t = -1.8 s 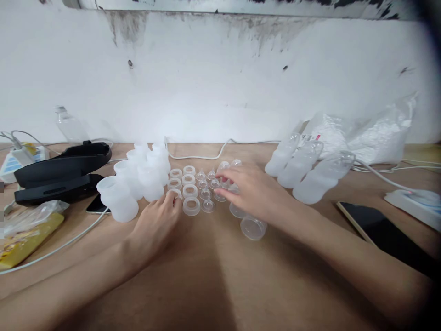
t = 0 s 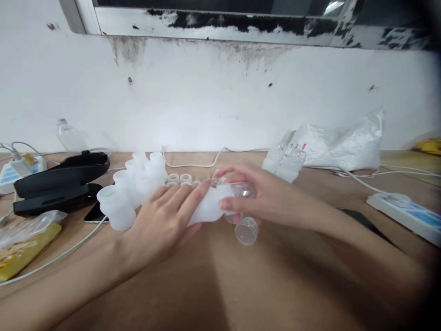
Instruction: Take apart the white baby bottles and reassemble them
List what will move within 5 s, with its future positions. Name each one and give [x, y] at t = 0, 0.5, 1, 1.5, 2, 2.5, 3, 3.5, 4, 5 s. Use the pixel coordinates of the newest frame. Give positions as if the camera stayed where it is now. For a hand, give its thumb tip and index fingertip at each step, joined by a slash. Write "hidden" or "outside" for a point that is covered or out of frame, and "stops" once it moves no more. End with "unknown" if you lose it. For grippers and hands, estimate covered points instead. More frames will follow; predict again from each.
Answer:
white baby bottle body: [205, 206] [207, 227] [201, 238] [158, 235] [156, 227] [187, 228] [182, 244] [150, 226] [149, 218] [140, 204]
clear dome bottle cap: [243, 191] [249, 213] [251, 223] [290, 199] [249, 195] [246, 194] stops
translucent screw collar ring: [226, 196] [231, 216] [230, 224] [185, 223] [186, 209] [211, 222] [209, 236] [211, 218] [201, 240] [195, 250]
clear silicone nipple: hidden hidden hidden [199, 216] [197, 199] [224, 219] [224, 230] [222, 215] [203, 238] [200, 247]
left hand: [201, 214]/[210, 182] [197, 241]/[214, 204] [196, 252]/[212, 215] [163, 246]/[178, 208] [161, 241]/[164, 205] [180, 240]/[188, 210] [186, 263]/[192, 227] [155, 236]/[151, 215] [165, 258]/[162, 251] [192, 251]/[197, 247]
right hand: [218, 202]/[214, 187] [222, 234]/[223, 230] [228, 247]/[222, 232] [265, 204]/[262, 189] [243, 203]/[240, 180] [225, 196]/[218, 197] [211, 246]/[197, 216] [218, 226]/[201, 215] [207, 250]/[197, 237] [202, 243]/[200, 250]

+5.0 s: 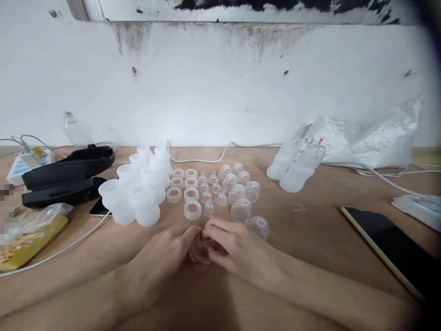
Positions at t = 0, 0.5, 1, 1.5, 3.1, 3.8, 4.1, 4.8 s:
white baby bottle body: [296, 176] [296, 176] [296, 176] [296, 176] [156, 230] [186, 249] [198, 236] [203, 251]
clear dome bottle cap: [316, 153] [316, 153] [316, 153] [316, 153] hidden [262, 206] stops
translucent screw collar ring: [200, 250] hidden hidden hidden [175, 207] stops
translucent screw collar ring: [309, 160] [309, 160] [309, 160] [309, 160] [183, 219] [211, 241] [221, 231] [232, 242]
clear silicone nipple: [205, 246] [216, 154] [203, 171] stops
clear silicone nipple: hidden hidden hidden hidden [197, 214] [227, 238] [236, 229] [247, 239]
left hand: [197, 251]/[203, 247] [164, 215]/[171, 214] [171, 212]/[174, 215] [173, 212]/[178, 212] [161, 239]/[166, 206] [181, 256]/[192, 223] [194, 249]/[196, 218] [203, 268]/[209, 233]
right hand: [208, 243]/[205, 250] [215, 157]/[212, 155] [201, 170]/[199, 168] [228, 154]/[221, 149] unknown

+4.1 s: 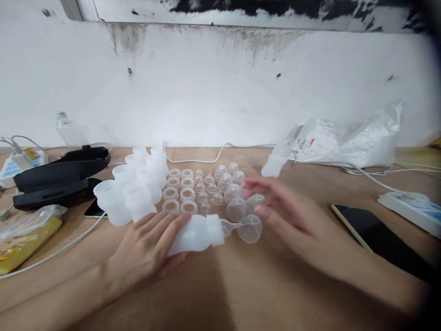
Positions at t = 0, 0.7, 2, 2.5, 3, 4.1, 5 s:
white baby bottle body: [193, 235] [198, 249] [104, 222] [106, 217] stops
white baby bottle body: [274, 164] [274, 164] [274, 164] [274, 164] [274, 164] [274, 164] [230, 251]
clear dome bottle cap: [288, 143] [288, 143] [288, 143] [288, 143] [288, 143] [288, 143] [290, 235]
translucent screw collar ring: [216, 230] [227, 241] [204, 248] [197, 255] [194, 250] [174, 225] hidden
translucent screw collar ring: [283, 151] [283, 151] [283, 151] [283, 151] [283, 151] hidden [264, 238]
clear silicone nipple: [230, 227] [240, 236] hidden [202, 249] [207, 227] [219, 211] [219, 211]
left hand: [189, 248]/[191, 218] [198, 266]/[204, 232] [119, 231]/[107, 210] [147, 264]/[138, 224] [198, 264]/[202, 243] [164, 229]/[180, 222] [213, 264]/[231, 219]
right hand: [249, 206]/[240, 187] [217, 251]/[208, 221] [208, 249]/[190, 236] [201, 254]/[198, 252] [216, 226]/[208, 226] [267, 148]/[279, 126] [252, 259]/[234, 218]

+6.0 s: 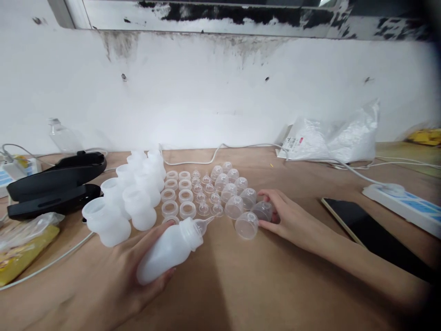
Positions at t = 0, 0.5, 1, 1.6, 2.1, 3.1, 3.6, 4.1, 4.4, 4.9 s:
white baby bottle body: [165, 252] [201, 253] [190, 263] [159, 287] [130, 253] [134, 221] [136, 217] stops
translucent screw collar ring: [192, 234] [225, 244] [220, 256] [223, 255] [216, 259] [209, 263] [199, 240] [201, 236] [195, 229] [194, 225]
clear silicone nipple: [205, 224] [241, 238] hidden hidden [227, 256] [214, 257] [203, 238] [205, 232] [214, 225] [211, 223]
left hand: [167, 265]/[175, 223] [189, 266]/[198, 231] [193, 287]/[201, 265] [149, 315]/[158, 259] [124, 300]/[133, 286] [147, 254]/[147, 242] [188, 258]/[190, 241] [193, 244]/[201, 222] [188, 234]/[195, 230] [188, 235]/[192, 230]
right hand: [257, 219]/[255, 199] [229, 250]/[222, 224] [213, 280]/[201, 249] [220, 278]/[197, 278] [216, 265]/[202, 255] [216, 281]/[192, 255] [205, 242]/[199, 239] [209, 229]/[204, 231] [219, 224]/[219, 224] [216, 222]/[210, 206]

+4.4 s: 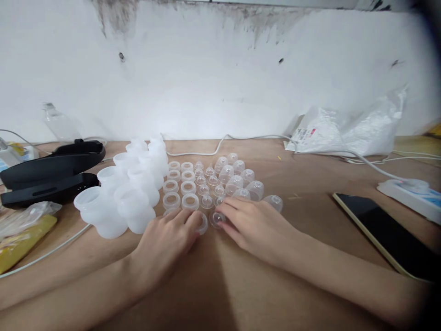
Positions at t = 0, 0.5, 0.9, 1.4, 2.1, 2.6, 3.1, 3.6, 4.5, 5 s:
clear silicone nipple: [199, 166] [199, 166] [199, 166] [199, 166] [198, 164] [233, 218] [226, 210] [229, 214] stops
left hand: [190, 227]/[198, 223] [191, 228]/[195, 223] [194, 228]/[198, 220] [217, 246]/[229, 221] [221, 255]/[228, 226] [222, 253]/[228, 228] [221, 253]/[225, 231] [221, 256]/[223, 234] [184, 323]/[205, 255] [183, 327]/[205, 256]
right hand: [224, 218]/[224, 218] [220, 216]/[215, 199] [259, 219]/[253, 207] [222, 167]/[222, 161] [193, 159]/[192, 156] [238, 220]/[239, 221] [230, 208]/[233, 209] [228, 214]/[228, 210] [234, 310]/[208, 249] [234, 311]/[207, 249]

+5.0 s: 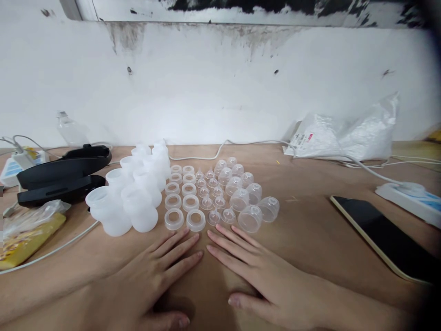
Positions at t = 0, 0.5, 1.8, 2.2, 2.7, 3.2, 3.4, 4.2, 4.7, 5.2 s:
translucent screw collar ring: [196, 220] [196, 220] [200, 223] [205, 222] [205, 226] [210, 233] [211, 232] [208, 230] [207, 229] [206, 227]
clear silicone nipple: [214, 217] [214, 217] [219, 201] [206, 218] [205, 224] [209, 228] [210, 228] [208, 219] [205, 217] [205, 214]
left hand: [183, 319]/[204, 252] [183, 320]/[206, 253] [201, 234]/[199, 206] [209, 235]/[206, 214] [205, 238]/[203, 215] [206, 228]/[206, 230] [212, 222]/[207, 227] [201, 233]/[200, 229] [196, 235]/[195, 232] [195, 230]/[195, 230]
right hand: [232, 304]/[207, 247] [233, 303]/[207, 247] [222, 206]/[212, 192] [223, 222]/[195, 215] [211, 215]/[204, 206] [211, 222]/[205, 221] [211, 222]/[204, 222] [216, 234]/[211, 224] [220, 229]/[212, 225] [217, 224]/[211, 220]

